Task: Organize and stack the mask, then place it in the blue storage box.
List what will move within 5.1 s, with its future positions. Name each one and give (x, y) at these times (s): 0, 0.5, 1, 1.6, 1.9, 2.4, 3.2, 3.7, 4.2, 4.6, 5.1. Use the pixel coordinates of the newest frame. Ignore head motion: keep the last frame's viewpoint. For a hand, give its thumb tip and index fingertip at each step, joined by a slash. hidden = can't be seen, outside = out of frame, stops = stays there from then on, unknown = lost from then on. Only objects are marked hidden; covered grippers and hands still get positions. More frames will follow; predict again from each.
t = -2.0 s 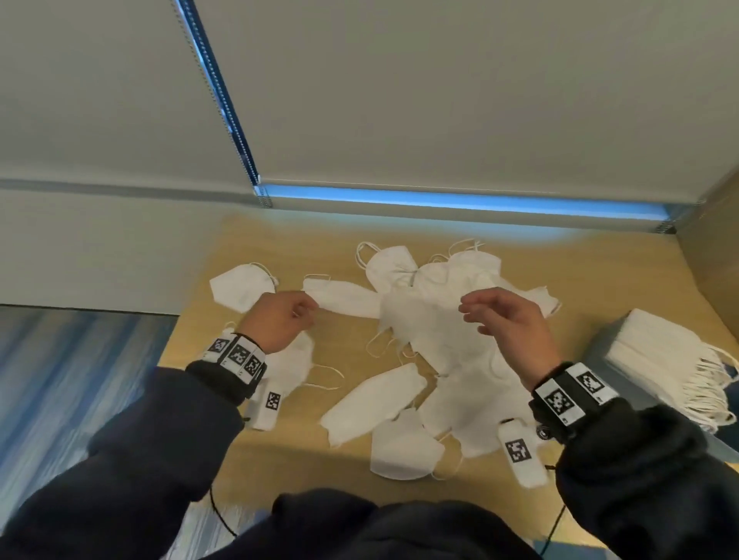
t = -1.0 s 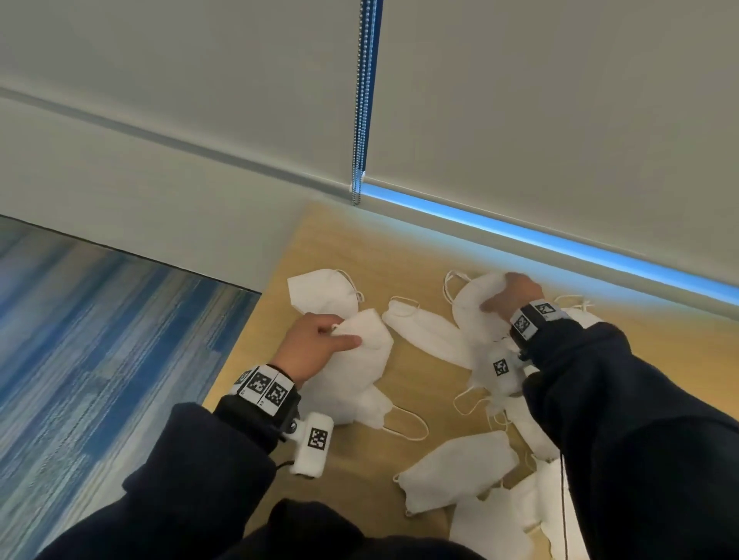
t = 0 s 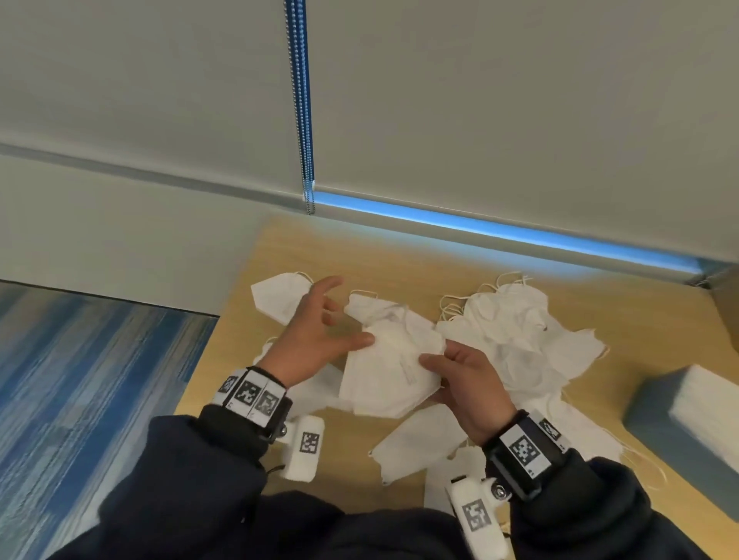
white folded mask: (385, 373) (408, 383) (449, 422) (611, 448) (642, 391) outside hidden hidden hidden hidden hidden
white folded mask: (413, 335) (415, 373) (461, 417) (633, 450) (660, 395) outside hidden hidden hidden hidden hidden
left hand: (373, 338)/(347, 281) (376, 376)/(392, 355) (420, 414)/(433, 399) (575, 416)/(587, 419) (607, 395)/(613, 396) outside (699, 404)/(675, 396) (700, 406)/(673, 414) (708, 399)/(671, 411) (708, 371)/(670, 399) (415, 311)/(415, 312)
right hand: (421, 358)/(412, 352) (423, 350)/(424, 362) (494, 379)/(486, 381) (680, 426)/(675, 415) (732, 448)/outside (737, 419)/(726, 385) outside outside/(728, 420) outside/(738, 419) outside (646, 359)/(641, 343)

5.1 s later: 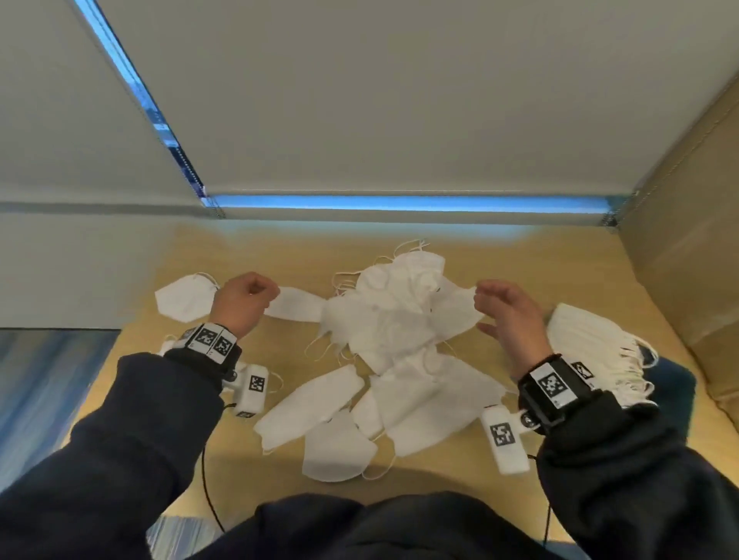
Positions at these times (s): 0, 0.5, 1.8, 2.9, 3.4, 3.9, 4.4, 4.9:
white folded mask: (186, 297) (202, 305) (249, 327) (204, 357) (251, 375) (286, 406) (340, 402) (441, 359)
white folded mask: hidden hidden (351, 274) (298, 328) (279, 344) (295, 405) (344, 398) (441, 359)
left hand: (275, 290)/(277, 291) (200, 331)/(191, 307) (229, 322)/(230, 313) (190, 325)/(201, 322) (251, 336)/(265, 344) (295, 356)/(304, 358) (347, 351)/(363, 353) (413, 335)/(424, 328)
right hand: (477, 298)/(476, 285) (343, 342)/(343, 320) (367, 285)/(368, 270) (333, 347)/(302, 316) (274, 351)/(281, 305) (306, 360)/(323, 392) (370, 405)/(375, 410) (539, 357)/(547, 358)

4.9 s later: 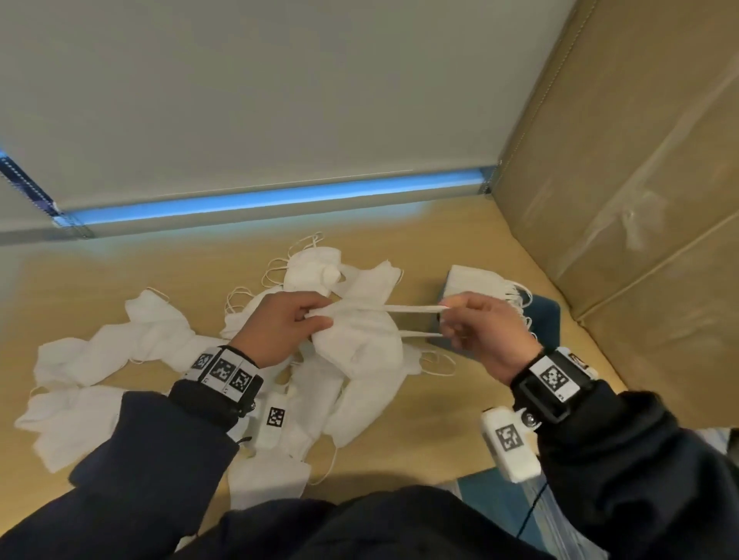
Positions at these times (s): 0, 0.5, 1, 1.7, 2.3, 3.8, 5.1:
white folded mask: (358, 337) (395, 299) (487, 319) hidden hidden hidden hidden
white folded mask: (358, 337) (395, 299) (487, 319) hidden hidden hidden hidden
left hand: (328, 321)/(337, 311) (378, 309)/(375, 304) (465, 301)/(474, 299) (448, 291)/(437, 291) (459, 303)/(442, 318) (390, 336)/(389, 313) (209, 366)/(226, 340)
right hand: (441, 315)/(447, 314) (480, 343)/(490, 280) (484, 312)/(494, 271) (520, 295)/(508, 308) (515, 288)/(487, 306) (548, 283)/(540, 282) (281, 331)/(288, 305)

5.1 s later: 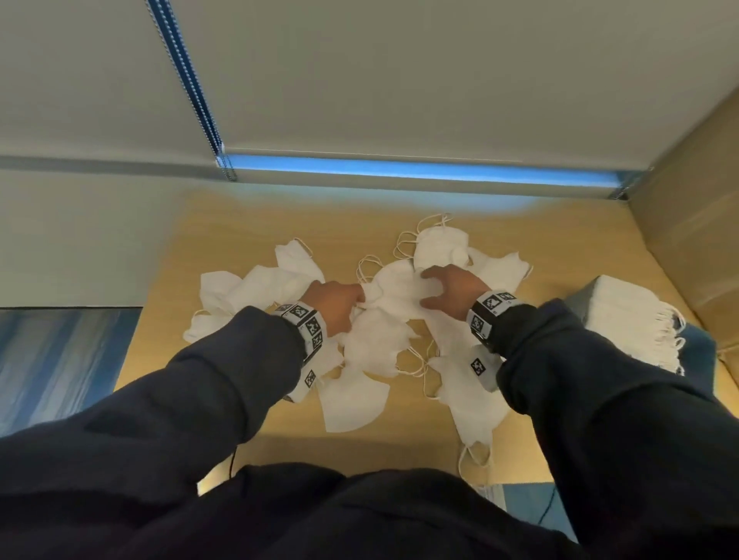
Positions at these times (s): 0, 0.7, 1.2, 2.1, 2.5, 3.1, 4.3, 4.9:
white folded mask: (396, 289) (395, 297) (305, 245) (306, 276) (379, 277) (389, 278) (512, 333) (548, 298)
white folded mask: (441, 247) (430, 253) (396, 249) (391, 283) (389, 270) (398, 270) (522, 333) (557, 298)
left hand: (347, 322)/(360, 300) (379, 305)/(374, 270) (298, 241)/(296, 234) (287, 277)/(285, 254) (358, 301)/(347, 278) (377, 294)/(358, 238) (531, 304)/(548, 290) (538, 283)/(543, 282)
right hand: (418, 303)/(422, 279) (433, 260)/(441, 236) (394, 237)/(405, 230) (414, 289)/(409, 253) (411, 264)/(392, 258) (407, 293)/(407, 268) (558, 346)/(571, 345) (650, 289)/(647, 259)

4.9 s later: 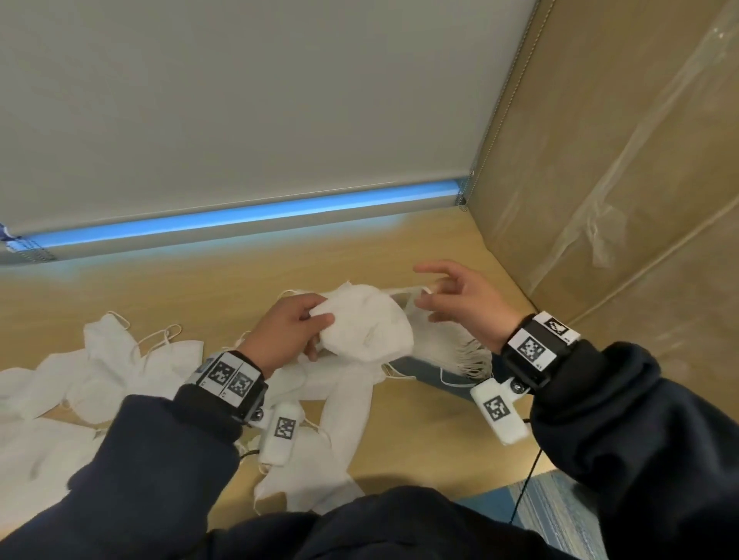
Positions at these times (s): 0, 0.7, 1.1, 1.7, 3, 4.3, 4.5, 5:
white folded mask: (364, 323) (460, 352) hidden hidden hidden hidden hidden hidden
white folded mask: (364, 323) (460, 352) hidden hidden hidden hidden hidden hidden
long white fish-shaped mask: hidden hidden hidden hidden hidden (290, 451) (284, 424) (248, 408)
left hand: (326, 316)/(334, 312) (426, 336)/(441, 330) (424, 339)/(432, 336) (399, 325)/(395, 342) (423, 348)/(441, 288) (155, 469)/(155, 417) (147, 470)/(149, 404) (87, 473)/(99, 447)
right hand: (415, 303)/(415, 271) (438, 334)/(438, 297) (436, 333)/(443, 294) (478, 322)/(463, 337) (500, 294)/(462, 322) (275, 467)/(278, 441) (285, 443)/(278, 399) (252, 387)/(248, 355)

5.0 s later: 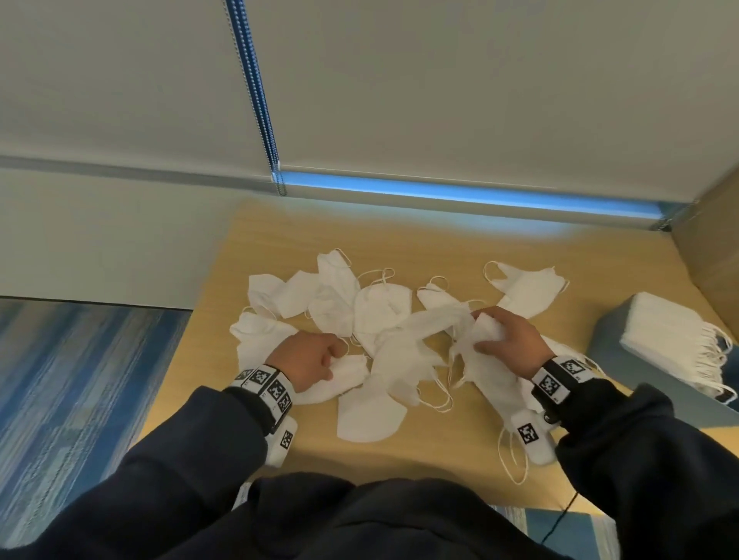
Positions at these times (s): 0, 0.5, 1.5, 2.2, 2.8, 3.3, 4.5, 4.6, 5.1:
white folded mask: (381, 312) (381, 310) (289, 252) (393, 354) (617, 383) (668, 350) (654, 368) (655, 369) hidden
long white fish-shaped mask: (485, 364) (467, 355) (463, 412) (463, 412) (463, 412) (463, 412) hidden hidden hidden
left hand: (329, 374)/(338, 356) (365, 304)/(361, 293) (276, 261)/(280, 245) (370, 332)/(368, 336) (616, 351)/(612, 355) (673, 316)/(671, 318) (637, 343)/(639, 347) (634, 340)/(636, 346) (650, 322)/(631, 341)
right hand: (475, 347)/(473, 318) (491, 327)/(480, 307) (442, 302)/(450, 282) (487, 309)/(503, 332) (677, 389)/(676, 391) outside (730, 407)/outside (728, 405)/(736, 386) (697, 326)/(664, 348)

